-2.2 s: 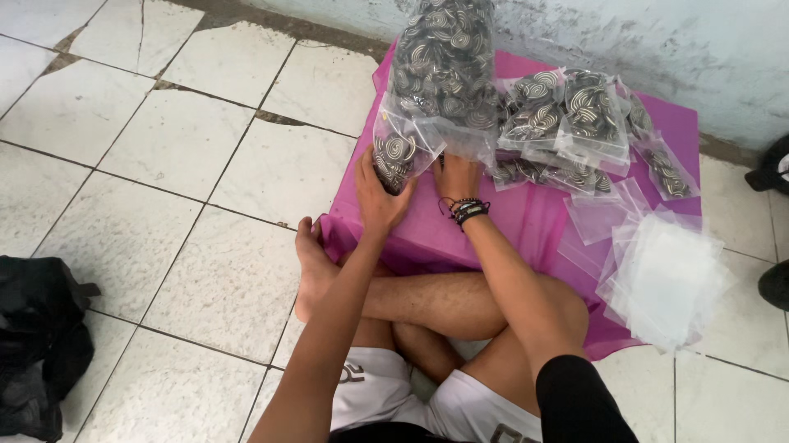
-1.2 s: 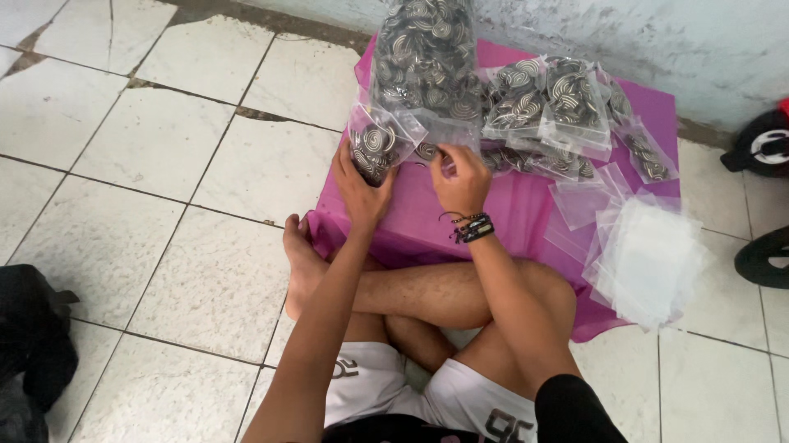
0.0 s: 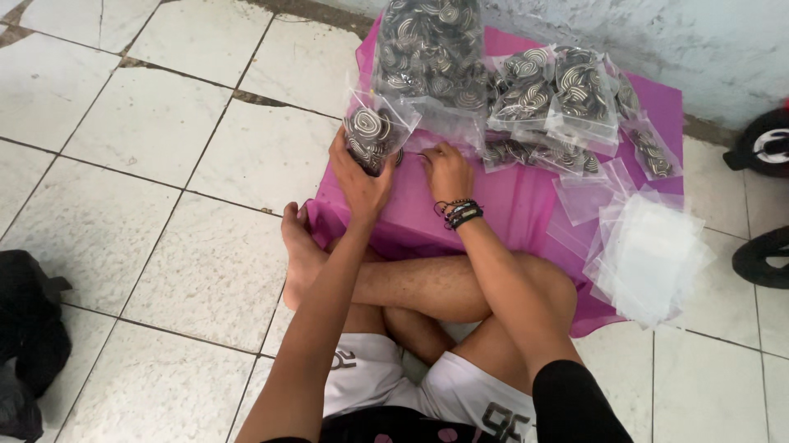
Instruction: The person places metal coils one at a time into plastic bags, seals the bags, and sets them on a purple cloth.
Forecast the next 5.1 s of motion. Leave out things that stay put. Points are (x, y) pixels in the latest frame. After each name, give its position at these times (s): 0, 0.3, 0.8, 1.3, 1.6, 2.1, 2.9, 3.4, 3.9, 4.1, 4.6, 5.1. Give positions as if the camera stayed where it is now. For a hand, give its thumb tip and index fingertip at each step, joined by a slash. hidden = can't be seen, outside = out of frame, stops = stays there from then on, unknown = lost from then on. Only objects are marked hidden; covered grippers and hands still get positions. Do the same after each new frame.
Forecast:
small clear zip bag of coils: (374, 133) (375, 132) (381, 134) (365, 130) (366, 131) (368, 130) (387, 136) stops
metal spiral coil: (366, 122) (368, 122) (378, 124) (356, 120) (358, 121) (359, 120) (383, 132) (384, 129) (380, 131) (380, 130) (378, 134) (380, 136)
metal spiral coil: hidden hidden hidden (397, 151) (398, 156) (402, 142) (407, 89) (392, 114) (398, 119) hidden hidden hidden
left hand: (396, 151)/(343, 127) (397, 151)/(345, 126) (401, 155)/(351, 130) (389, 152)/(337, 128) (388, 151)/(338, 130) (389, 151)/(341, 128) (403, 159)/(353, 131) (402, 162)/(355, 130) (400, 161)/(354, 131) (401, 161)/(354, 131) (404, 164)/(361, 129) (405, 166)/(362, 125)
right hand: (424, 159)/(423, 154) (422, 154)/(426, 154) (430, 90)/(426, 80) (413, 149)/(417, 149) (391, 165)/(396, 143) (395, 154)/(403, 140) (410, 100)/(414, 74) (393, 105)/(400, 110) (401, 123)/(406, 122) (395, 124)/(400, 120) (382, 128)/(385, 121) (393, 116)/(405, 141)

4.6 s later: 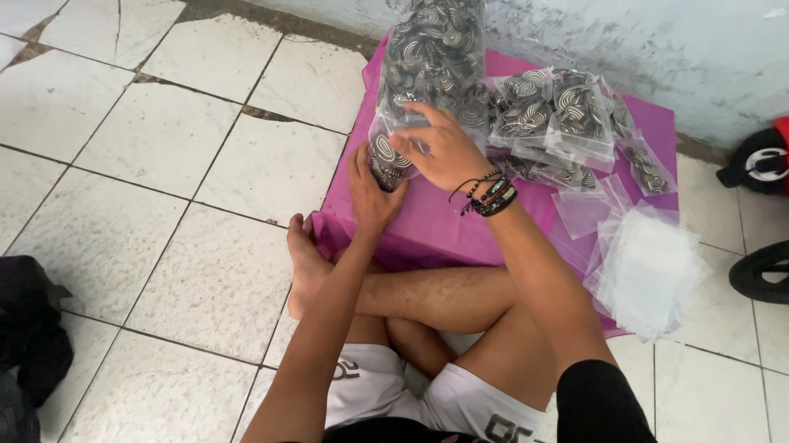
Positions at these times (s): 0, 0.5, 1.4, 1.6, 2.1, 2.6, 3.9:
right hand: (389, 142)/(392, 136) (400, 131)/(410, 154) (428, 170)/(429, 169) (437, 159)/(434, 156) (436, 149)/(436, 155) (430, 164)/(432, 160) (412, 123)/(393, 142)

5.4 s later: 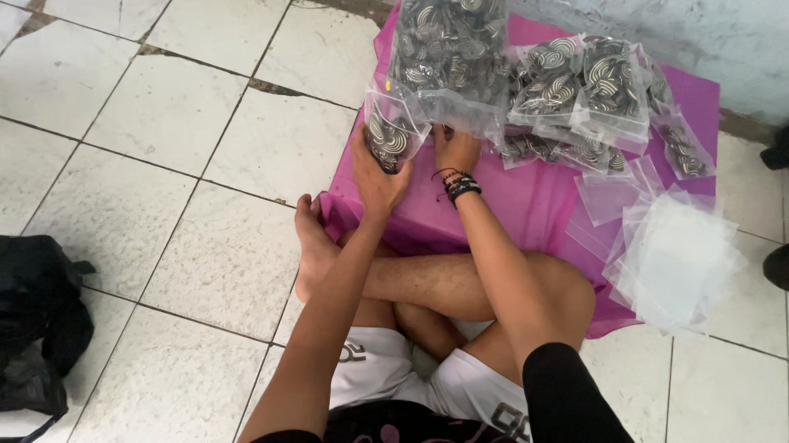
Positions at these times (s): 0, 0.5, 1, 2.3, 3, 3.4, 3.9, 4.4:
small clear zip bag of coils: (391, 135) (395, 136) (410, 138) (392, 134) (408, 140) stops
metal spiral coil: hidden (443, 153) (433, 115) hidden hidden hidden hidden hidden
left hand: (412, 153)/(363, 125) (413, 157)/(367, 127) (424, 167)/(383, 125) (416, 155)/(366, 122) (422, 167)/(376, 125) (422, 170)/(378, 125) (427, 175)/(391, 125) (429, 172)/(386, 126)
right hand: (433, 122)/(444, 131) (434, 157)/(441, 153) (436, 104)/(435, 102) (436, 127)/(438, 131) (435, 104)/(433, 93) (436, 118)/(422, 112) (403, 124)/(417, 138) (413, 131)/(427, 116)

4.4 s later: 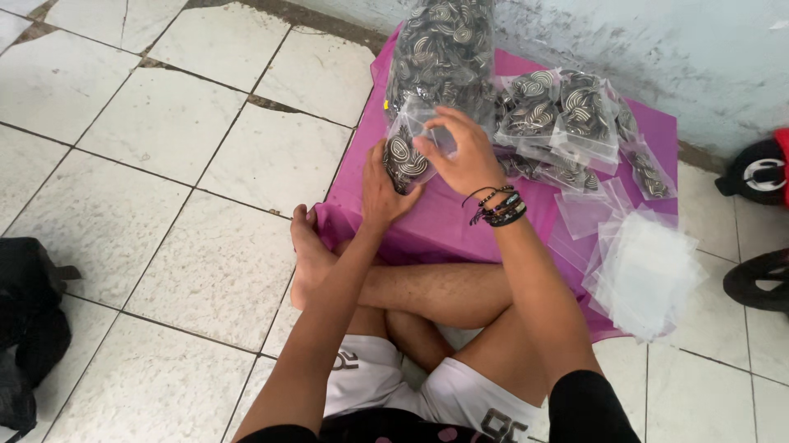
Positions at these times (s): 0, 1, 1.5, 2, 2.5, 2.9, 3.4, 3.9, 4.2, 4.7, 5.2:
small clear zip bag of coils: (407, 154) (396, 151) (398, 152) (399, 151) (402, 152) (410, 151) (395, 150) (387, 147) (388, 146) (392, 147) (398, 150)
metal spiral coil: hidden hidden hidden (446, 150) (453, 156) (429, 117) hidden hidden hidden hidden hidden
left hand: (422, 184)/(383, 139) (413, 173)/(368, 135) (413, 174)/(371, 136) (415, 173)/(372, 135) (418, 177)/(374, 138) (423, 185)/(382, 140) (412, 173)/(366, 140) (407, 166)/(357, 139) (407, 168)/(359, 137) (410, 171)/(363, 137) (413, 173)/(368, 137)
right hand: (412, 141)/(423, 130) (445, 151)/(443, 159) (438, 147)/(440, 152) (440, 158)/(438, 156) (459, 157)/(464, 155) (436, 126)/(437, 117) (455, 110)/(457, 114) (441, 152)/(437, 140) (445, 153)/(444, 144) (434, 150)/(438, 149) (454, 166)/(460, 166)

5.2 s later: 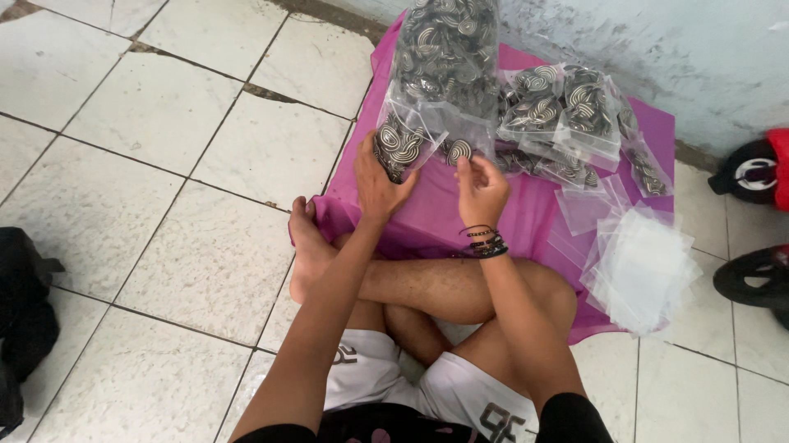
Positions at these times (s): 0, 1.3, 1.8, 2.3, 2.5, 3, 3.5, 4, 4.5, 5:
small clear zip bag of coils: (402, 144) (414, 145) (415, 147) (414, 147) (414, 148) (416, 151) (421, 152) stops
metal spiral coil: (459, 151) (421, 124) (421, 123) hidden hidden hidden hidden hidden hidden hidden
left hand: (417, 167)/(372, 130) (425, 177)/(386, 132) (426, 177)/(388, 132) (425, 176)/(387, 133) (425, 175)/(387, 134) (424, 179)/(390, 133) (426, 182)/(400, 136) (427, 187)/(399, 134) (428, 187)/(399, 135) (438, 186)/(399, 133)
right hand: (460, 161)/(465, 161) (442, 104)/(424, 101) (457, 97)/(428, 107) (448, 116)/(419, 113) (455, 123)/(418, 115) (447, 125)/(413, 118) (453, 121)/(427, 124) (457, 130)/(433, 122) (444, 124)/(422, 120) (439, 140)/(435, 124)

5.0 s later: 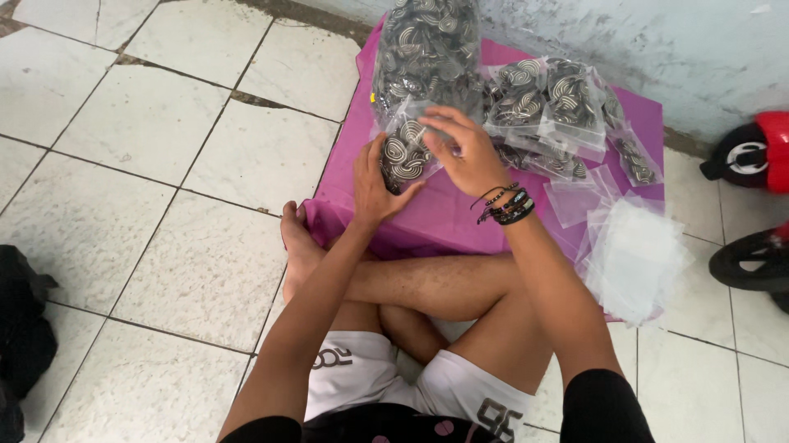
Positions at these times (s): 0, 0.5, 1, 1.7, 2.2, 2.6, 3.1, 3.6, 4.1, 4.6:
small clear zip bag of coils: (408, 151) (440, 160) (457, 165) (445, 190) (456, 212) (451, 188) (451, 190) (440, 202) (436, 202) (438, 191)
left hand: (425, 184)/(382, 132) (452, 188)/(429, 137) (465, 200)/(455, 142) (477, 147)/(473, 133) (456, 185)/(457, 164) (451, 164)/(457, 151) (459, 173)/(463, 157) (431, 186)/(441, 167) (433, 178)/(440, 171) (437, 176)/(440, 147)
right hand: (420, 137)/(416, 121) (464, 143)/(454, 135) (476, 147)/(467, 141) (469, 171)/(473, 150) (483, 180)/(514, 158) (480, 172)/(503, 145) (472, 178)/(488, 151) (448, 189)/(456, 169) (447, 187)/(453, 179) (444, 178)/(447, 176)

